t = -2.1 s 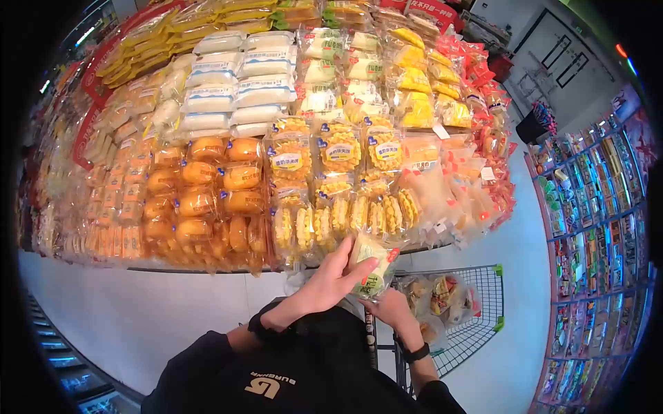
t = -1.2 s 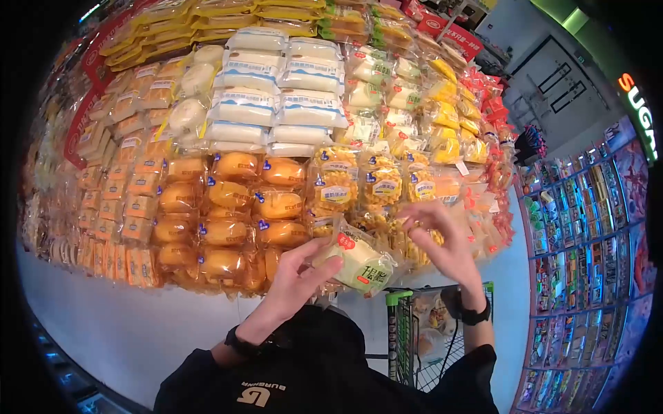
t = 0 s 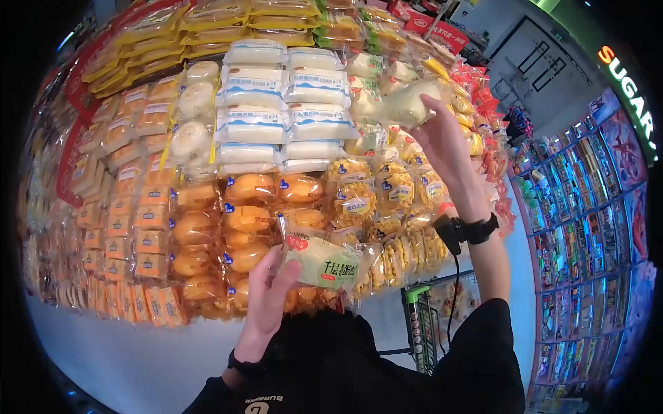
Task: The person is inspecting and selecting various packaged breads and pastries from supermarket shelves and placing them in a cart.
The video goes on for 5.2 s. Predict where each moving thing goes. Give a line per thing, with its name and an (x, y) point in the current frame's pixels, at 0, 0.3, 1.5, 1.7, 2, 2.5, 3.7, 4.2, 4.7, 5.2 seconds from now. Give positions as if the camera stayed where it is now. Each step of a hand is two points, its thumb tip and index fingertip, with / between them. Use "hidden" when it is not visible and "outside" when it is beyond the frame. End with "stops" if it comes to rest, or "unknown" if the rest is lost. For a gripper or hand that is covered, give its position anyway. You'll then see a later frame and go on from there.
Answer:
green-label layer cake packet: (323, 262) (333, 255) (336, 250) (335, 249) (337, 251) (338, 254) (347, 259) (318, 262) (305, 265) (315, 262)
green-label layer cake packet: (410, 102) (392, 190) (425, 236) (428, 231) (430, 239) (430, 241) (427, 247) (426, 247) (424, 246) (417, 243)
left hand: (295, 261)/(299, 244) (304, 254)/(311, 239) (309, 255)/(310, 236) (309, 254)/(310, 235) (311, 254)/(311, 235) (333, 273)/(321, 239) (345, 281)/(335, 244) (296, 245)/(303, 228) (279, 237)/(309, 228) (292, 240)/(305, 218)
right hand: (426, 97)/(409, 92) (415, 186)/(396, 177) (409, 245)/(441, 225) (450, 231)/(433, 206) (445, 227)/(425, 196) (442, 229)/(424, 197) (449, 232)/(424, 205) (435, 234)/(420, 207) (442, 229)/(421, 205) (438, 229)/(412, 206)

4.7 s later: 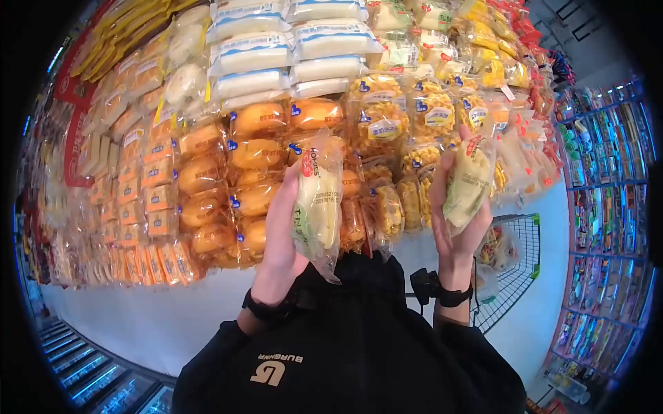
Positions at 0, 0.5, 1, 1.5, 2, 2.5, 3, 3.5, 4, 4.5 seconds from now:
green-label layer cake packet: (317, 205) (329, 201) (349, 203) (357, 203) (359, 203) (339, 199) (317, 207) (335, 203) (339, 207) (342, 203)
green-label layer cake packet: (468, 183) (460, 178) (438, 162) (433, 181) (467, 168) (485, 46) outside outside hidden hidden
left hand: (283, 172)/(323, 159) (297, 174)/(318, 147) (326, 192)/(326, 162) (333, 186)/(333, 162) (336, 185)/(338, 162) (312, 183)/(311, 158) (284, 199)/(276, 175) (302, 194)/(295, 169) (306, 200)/(301, 175) (308, 197)/(302, 171)
right hand: (492, 164)/(464, 131) (487, 163)/(453, 132) (433, 180)/(447, 143) (409, 196)/(444, 163) (505, 155)/(453, 139) (490, 50)/(487, 26) outside (406, 15)/outside (400, 23)/outside (401, 28)/(382, 2)

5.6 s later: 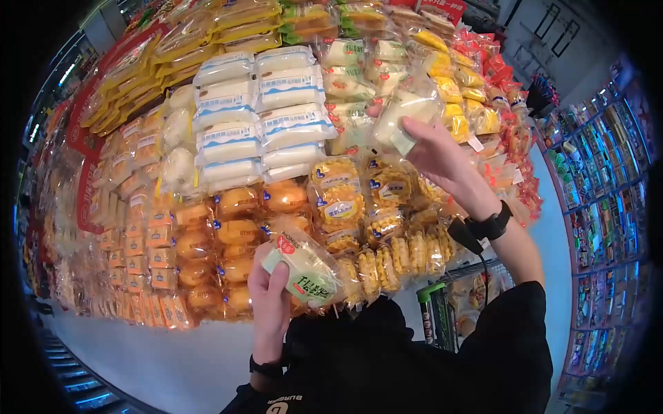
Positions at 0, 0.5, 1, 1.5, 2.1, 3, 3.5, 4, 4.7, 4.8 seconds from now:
green-label layer cake packet: (304, 270) (300, 268) (297, 268) (300, 269) (296, 269) (308, 265) (304, 273) (301, 272) (317, 250) (320, 241)
green-label layer cake packet: (405, 117) (432, 139) (396, 120) (374, 100) (370, 108) (374, 108) (357, 99) stops
left hand: (282, 264)/(279, 241) (278, 261)/(277, 238) (277, 263)/(275, 241) (274, 263)/(274, 243) (269, 265)/(267, 245) (284, 260)/(282, 239) (278, 265)/(276, 244) (276, 266)/(272, 244) (295, 253)/(286, 230) (313, 252)/(296, 224)
right hand: (405, 119)/(383, 100) (445, 154)/(416, 132) (397, 136)/(384, 97) (362, 106)/(362, 76) (349, 73)/(341, 62) (382, 125)/(372, 95) (354, 109)/(350, 81) (362, 103)/(366, 88) (357, 177)/(347, 166) (351, 243)/(339, 217)

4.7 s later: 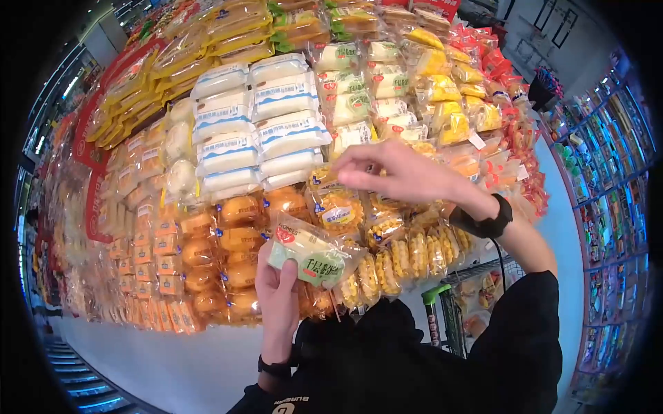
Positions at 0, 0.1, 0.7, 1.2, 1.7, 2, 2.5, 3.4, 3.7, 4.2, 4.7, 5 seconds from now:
green-label layer cake packet: (312, 256) (316, 247) (359, 252) (354, 273) (339, 282) (331, 284) (335, 277) (343, 266) (341, 269) stops
green-label layer cake packet: (388, 81) (388, 81) (388, 81) (388, 81) (386, 82) (385, 74) (392, 58) (416, 90) (399, 76) (389, 74) (393, 85) (393, 85)
left hand: (290, 259)/(282, 236) (307, 258)/(292, 231) (361, 267)/(342, 237) (349, 281)/(326, 258) (338, 292)/(315, 270) (327, 293)/(302, 272) unknown
right hand: (345, 182)/(338, 171) (341, 248)/(331, 223) (386, 248)/(373, 227) (393, 81)/(385, 64) (394, 99)/(387, 71) (392, 88)/(390, 66) (389, 71)/(396, 40) (410, 102)/(422, 75) (408, 85)/(414, 63) (386, 73)/(385, 61) (391, 70)/(390, 60) (396, 74)/(398, 69)

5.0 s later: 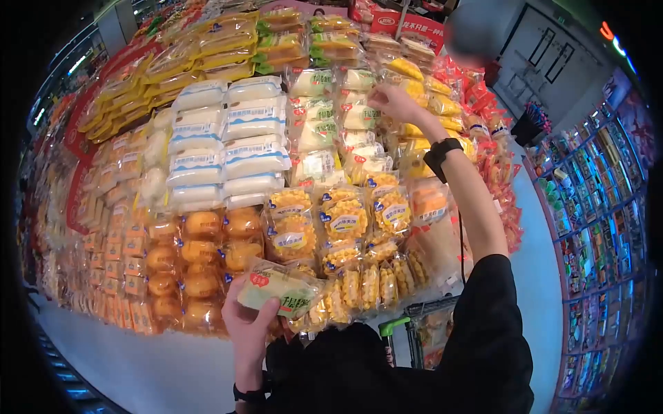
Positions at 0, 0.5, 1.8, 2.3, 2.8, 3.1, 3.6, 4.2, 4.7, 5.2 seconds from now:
green-label layer cake packet: (279, 291) (283, 287) (280, 290) (281, 292) (286, 284) (284, 277) (285, 271) (282, 270) (281, 272) (281, 275)
left hand: (275, 299)/(257, 275) (281, 296)/(263, 273) (276, 300)/(258, 276) (276, 301)/(258, 278) (283, 294)/(263, 268) (282, 283)/(259, 260) (283, 275)/(257, 254) (280, 275)/(255, 253) (278, 279)/(254, 255) (279, 285)/(255, 260)
right hand: (369, 103)/(372, 98) (411, 141)/(408, 116) (370, 120)/(366, 98) (383, 151)/(376, 148) (397, 174)/(386, 162) (390, 179)/(384, 164) (384, 160)/(372, 147) (373, 166)/(369, 149) (359, 160)/(364, 137) (349, 186)/(331, 171)

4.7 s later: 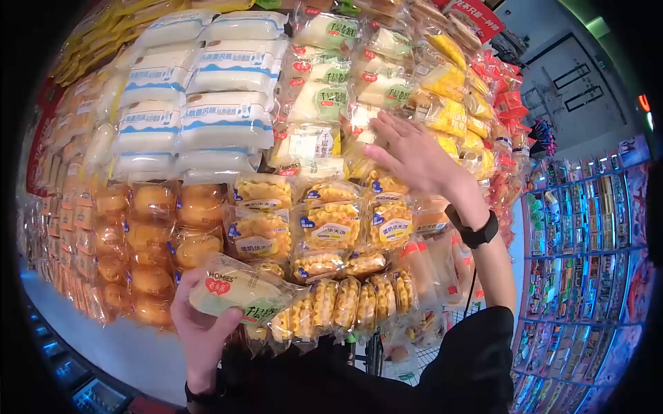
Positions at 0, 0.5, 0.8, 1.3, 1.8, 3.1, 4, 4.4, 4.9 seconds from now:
green-label layer cake packet: (242, 293) (242, 299) (237, 302) (240, 294) (266, 298) (352, 182) (383, 113) stops
left hand: (237, 311)/(209, 269) (239, 319)/(209, 279) (237, 324)/(207, 282) (236, 314)/(212, 277) (253, 315)/(234, 271) (243, 317)/(231, 279) (190, 250)/(200, 198) (371, 55)/(396, 35) (319, 25)/(331, 7)
right hand: (369, 153)/(380, 120) (349, 188)/(328, 162) (351, 189)/(328, 163) (349, 194)/(325, 169) (309, 334)/(295, 282) (364, 218)/(377, 171) (410, 71)/(413, 48) (414, 78)/(403, 43) (400, 63)/(392, 42)

